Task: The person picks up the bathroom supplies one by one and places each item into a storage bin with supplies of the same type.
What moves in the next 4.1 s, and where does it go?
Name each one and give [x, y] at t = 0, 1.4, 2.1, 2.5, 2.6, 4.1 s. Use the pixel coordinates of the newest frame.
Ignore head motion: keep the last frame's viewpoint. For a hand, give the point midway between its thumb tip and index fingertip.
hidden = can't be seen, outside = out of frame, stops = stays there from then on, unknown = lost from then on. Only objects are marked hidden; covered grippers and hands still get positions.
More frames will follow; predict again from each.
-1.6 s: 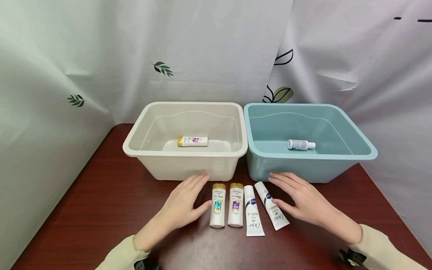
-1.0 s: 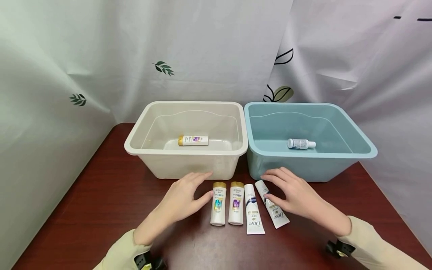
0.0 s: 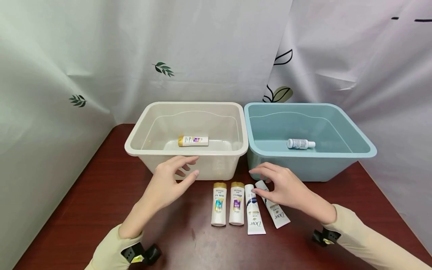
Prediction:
left hand: [194, 167] [169, 130] [160, 116] [151, 112] [149, 111] [134, 100]
right hand: [249, 184] [232, 185] [227, 186] [225, 189] [224, 189] [216, 192]

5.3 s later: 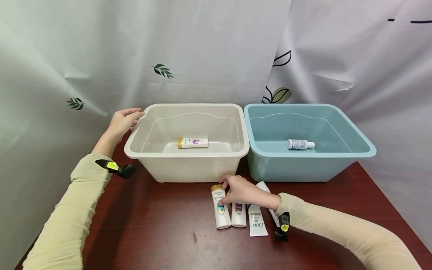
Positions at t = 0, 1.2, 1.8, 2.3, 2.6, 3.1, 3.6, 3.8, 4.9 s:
right hand: [216, 196] [211, 201] [209, 202] [208, 204] stops

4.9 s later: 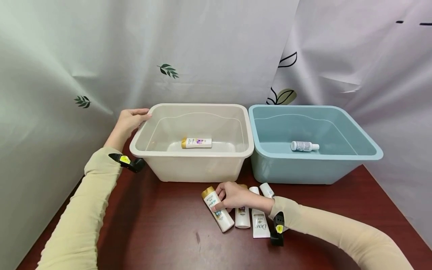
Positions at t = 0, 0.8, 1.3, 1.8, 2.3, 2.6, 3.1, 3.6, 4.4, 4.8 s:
white shampoo bottle with gold cap and teal label: [218, 209] [218, 208] [217, 208] [218, 207] [216, 205] [214, 203] [214, 201] [213, 199] [211, 196] [212, 193]
right hand: [211, 206] [211, 206] [210, 207] [211, 205] [208, 204] [207, 202] [207, 200] [206, 198] [204, 194] [204, 191]

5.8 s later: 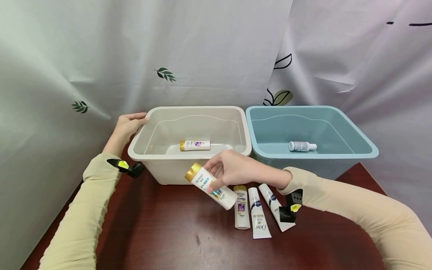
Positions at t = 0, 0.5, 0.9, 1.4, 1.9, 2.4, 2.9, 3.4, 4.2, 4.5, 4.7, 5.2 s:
white shampoo bottle with gold cap and teal label: [211, 186] [211, 181] [212, 176] [211, 172] [211, 168] [210, 165] [208, 159] [206, 155] [204, 150] [203, 147] [203, 147] [201, 144]
right hand: [202, 185] [203, 178] [203, 174] [202, 169] [203, 164] [202, 161] [200, 155] [197, 151] [194, 146] [194, 144] [194, 143] [192, 141]

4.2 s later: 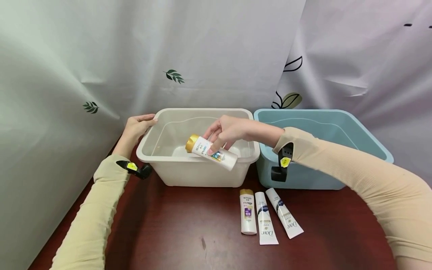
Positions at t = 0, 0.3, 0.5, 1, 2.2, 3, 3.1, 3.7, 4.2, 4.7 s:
white shampoo bottle with gold cap and teal label: [211, 152] [211, 150] [211, 149] [209, 147] [205, 141] [202, 139] [202, 138] [200, 138] stops
right hand: [202, 149] [202, 147] [201, 146] [200, 144] [195, 139] [193, 136] [193, 136] [191, 135] stops

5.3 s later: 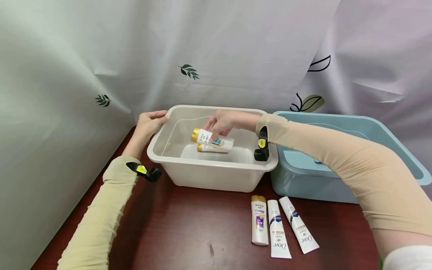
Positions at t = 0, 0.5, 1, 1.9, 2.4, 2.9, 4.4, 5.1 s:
white shampoo bottle with gold cap and teal label: [213, 140] [211, 139] [212, 140] [212, 142] [211, 144] [212, 146] [209, 150] [212, 150]
right hand: [204, 137] [202, 137] [203, 137] [203, 140] [203, 142] [203, 144] [201, 150] [204, 150]

